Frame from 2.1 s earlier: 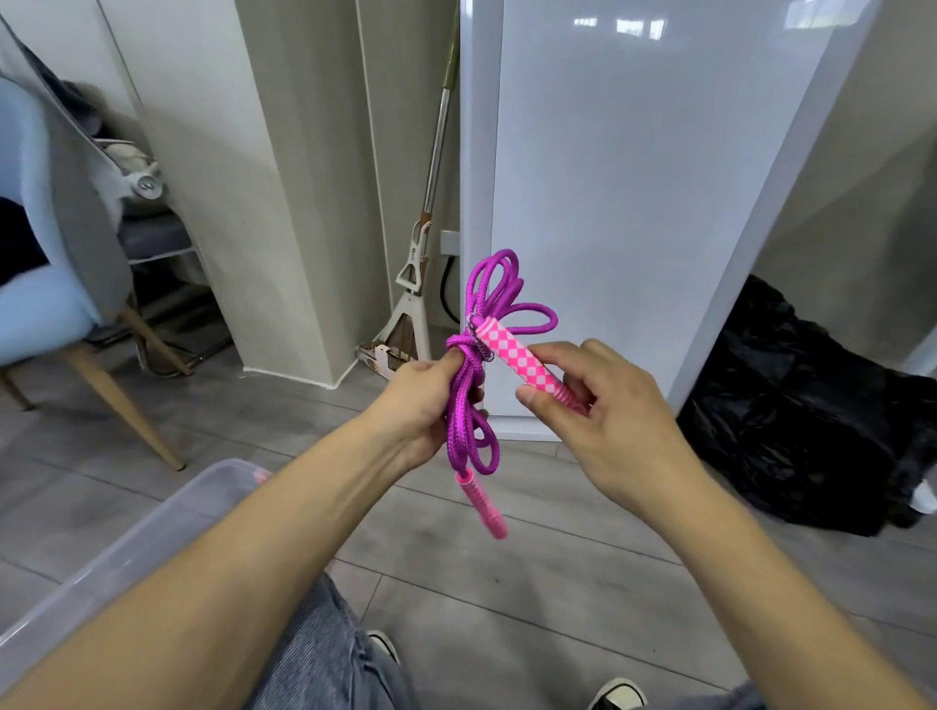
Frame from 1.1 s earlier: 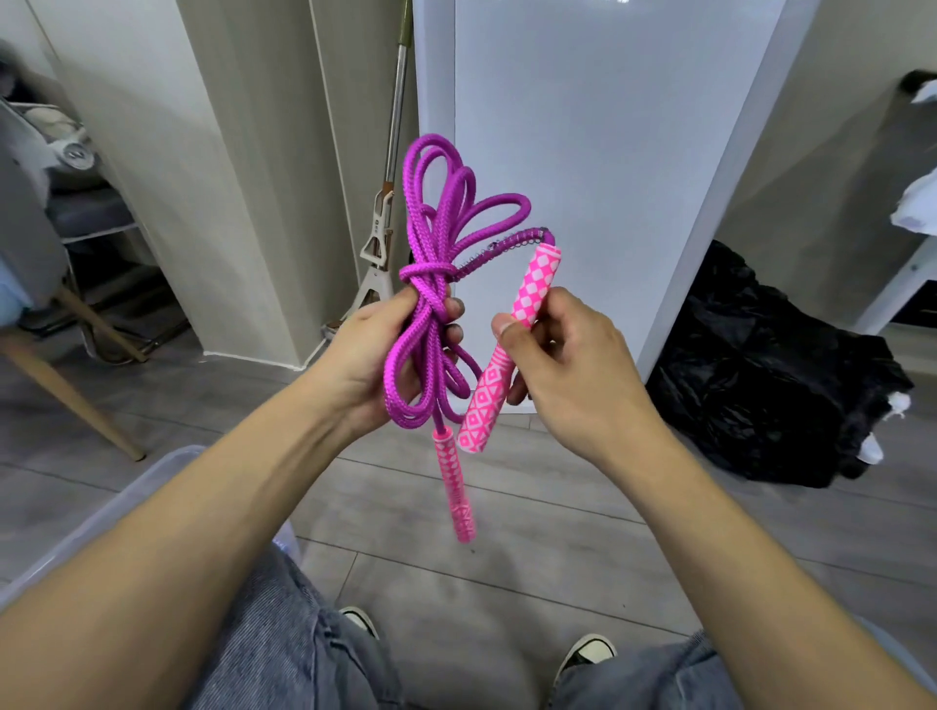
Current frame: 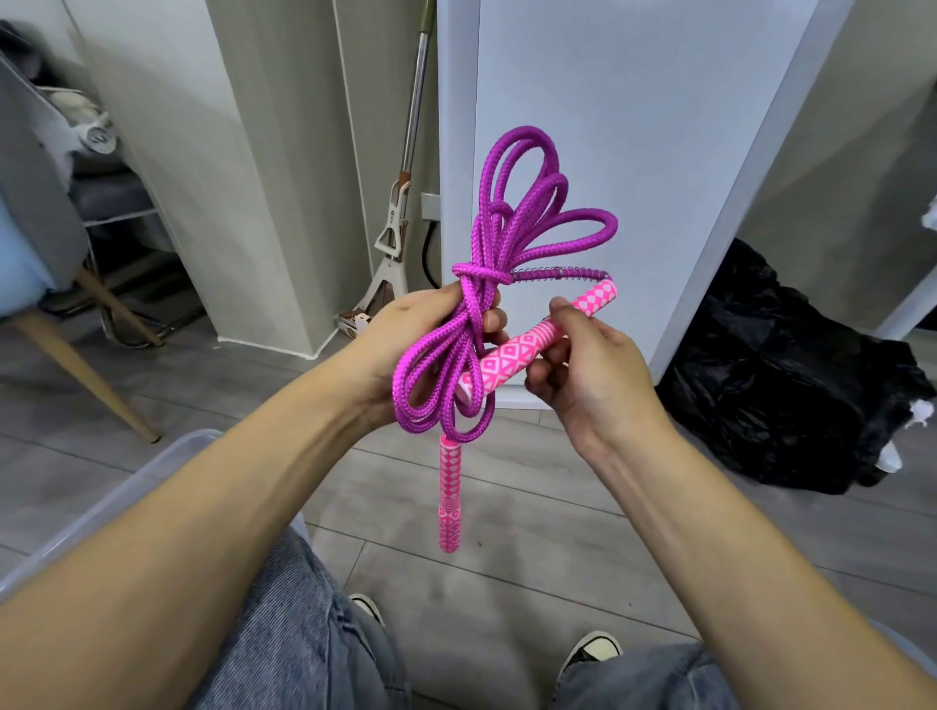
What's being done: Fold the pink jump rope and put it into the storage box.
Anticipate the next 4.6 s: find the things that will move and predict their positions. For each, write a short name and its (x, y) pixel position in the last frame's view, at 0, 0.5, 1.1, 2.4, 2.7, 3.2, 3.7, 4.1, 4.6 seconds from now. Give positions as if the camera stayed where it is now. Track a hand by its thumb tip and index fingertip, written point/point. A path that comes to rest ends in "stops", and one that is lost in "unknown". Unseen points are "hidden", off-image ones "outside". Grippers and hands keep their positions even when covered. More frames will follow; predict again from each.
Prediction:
pink jump rope: (486, 293) (477, 282) (457, 271) (466, 299) (461, 303) (436, 305) (387, 296) (418, 304) (465, 328)
left hand: (476, 288)/(497, 307) (472, 276)/(489, 298) (467, 270)/(477, 288) (463, 282)/(465, 290) (456, 308)/(456, 312) (447, 303)/(444, 302) (396, 289)/(390, 286) (419, 296)/(411, 283) (473, 323)/(470, 332)
right hand: (551, 305)/(555, 329) (548, 280)/(551, 297) (492, 319)/(498, 323) (484, 371)/(467, 388) (462, 408)/(470, 379) (481, 394)/(505, 377) (488, 401)/(519, 429) (502, 402)/(480, 393) (483, 369)/(480, 356)

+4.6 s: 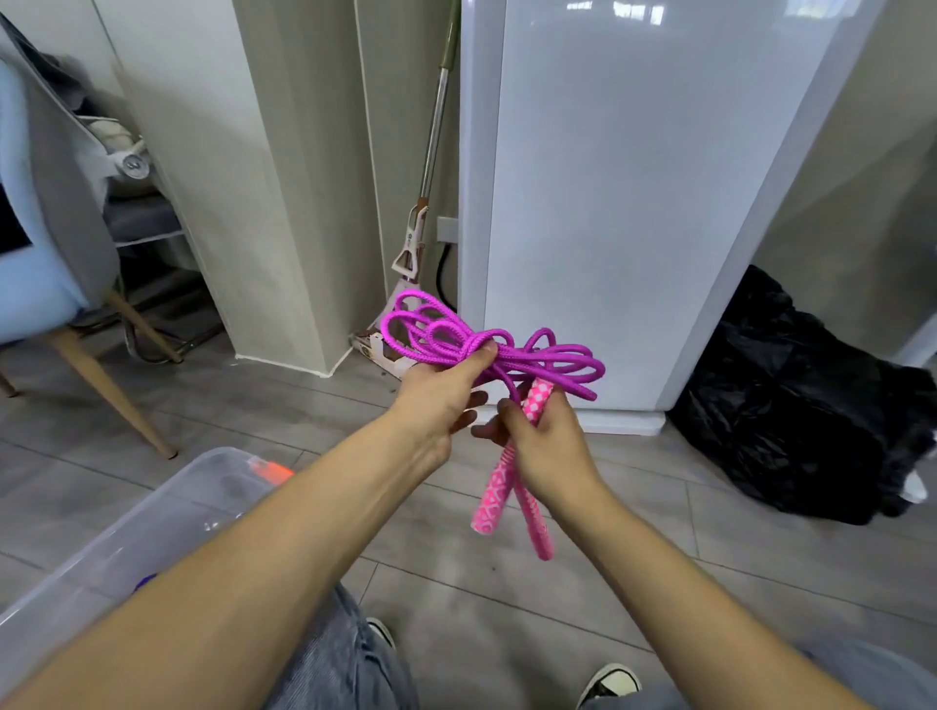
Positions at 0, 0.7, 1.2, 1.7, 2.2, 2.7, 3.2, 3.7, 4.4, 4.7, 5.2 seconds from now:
pink jump rope: (490, 356) (493, 413) (452, 380) (413, 378) (422, 386) (483, 380) (411, 359) (387, 354) (401, 353) (354, 355) (283, 443)
left hand: (499, 351)/(495, 360) (538, 419)/(538, 404) (486, 360)/(484, 357) (436, 338)/(435, 344) (460, 363)/(459, 365) (520, 373)/(500, 349) (423, 325)/(399, 320) (393, 307)/(372, 308) (452, 349)/(439, 350) (403, 369)/(391, 361) (285, 458)/(286, 431)
right hand: (508, 396)/(504, 384) (538, 371)/(547, 407) (569, 378)/(594, 413) (561, 431)/(567, 465) (558, 371)/(559, 402) (528, 356)/(521, 357) (465, 401)/(463, 402) (442, 431)/(439, 422) (433, 361)/(431, 359) (391, 391)/(375, 374) (329, 473)/(317, 407)

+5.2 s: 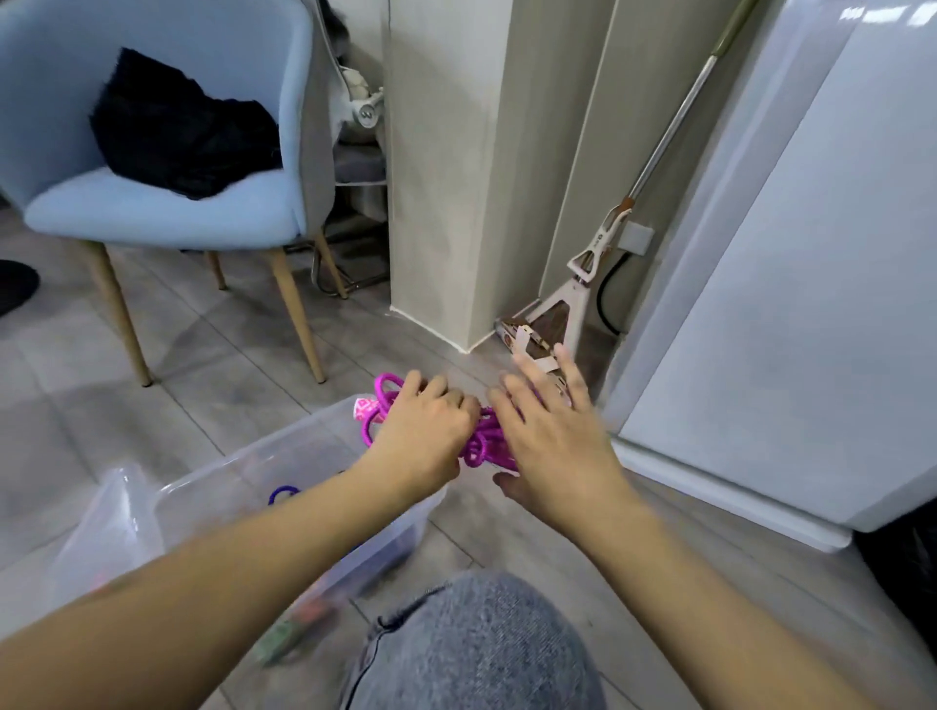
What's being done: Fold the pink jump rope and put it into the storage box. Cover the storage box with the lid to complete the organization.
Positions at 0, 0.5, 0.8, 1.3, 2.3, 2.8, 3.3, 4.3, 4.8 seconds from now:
pink jump rope: (461, 432) (412, 443) (387, 465) (396, 500) (387, 515) (378, 524) (734, 611) stops
clear plastic storage box: (293, 512) (293, 512) (293, 512) (293, 512) (293, 512) (293, 512) (293, 512) (367, 473) (520, 484)
clear box lid with orange handle: (105, 549) (105, 549) (105, 549) (105, 549) (105, 549) (105, 549) (105, 549) (210, 515) (408, 432)
blue jump rope: (286, 496) (286, 496) (286, 496) (348, 508) (319, 553) (317, 553) (681, 572) stops
left hand: (453, 445)/(461, 417) (403, 445)/(403, 421) (346, 454)/(350, 406) (347, 486)/(338, 488) (343, 543)/(346, 519) (339, 526)/(340, 499) (313, 531)/(309, 489) (242, 562)/(268, 535) (411, 494)/(433, 501)
right hand: (497, 481)/(503, 405) (416, 448)/(423, 414) (387, 464)/(398, 436) (391, 480)/(402, 464) (372, 503)/(387, 482) (361, 501)/(366, 461) (378, 492)/(374, 451) (491, 490)/(499, 481) (617, 549)/(630, 550)

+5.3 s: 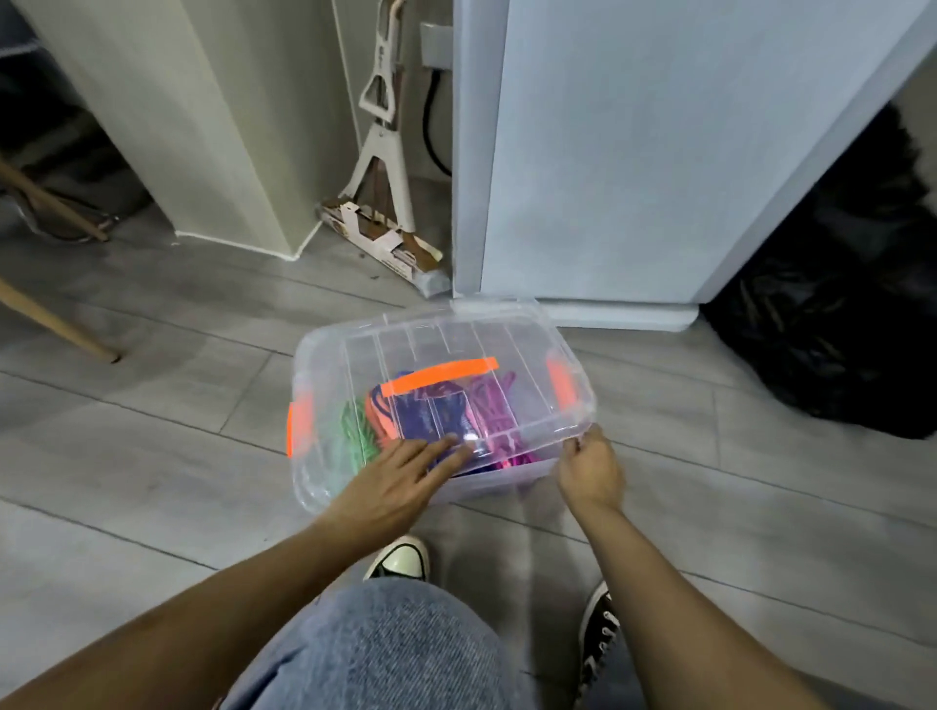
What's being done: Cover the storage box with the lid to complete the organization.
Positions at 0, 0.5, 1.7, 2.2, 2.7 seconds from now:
clear plastic storage box: (447, 417) (438, 419) (558, 402) (565, 400) (566, 399)
clear box lid with orange handle: (439, 388) (438, 398) (556, 387) (562, 386) (563, 384)
left hand: (412, 476)/(458, 438) (396, 486)/(405, 451) (437, 388)/(435, 394) (441, 381)/(434, 368) (443, 374)/(438, 361)
right hand: (573, 440)/(578, 436) (564, 408)/(582, 390) (682, 435)/(693, 429) (687, 435)/(697, 415) (693, 428)/(695, 415)

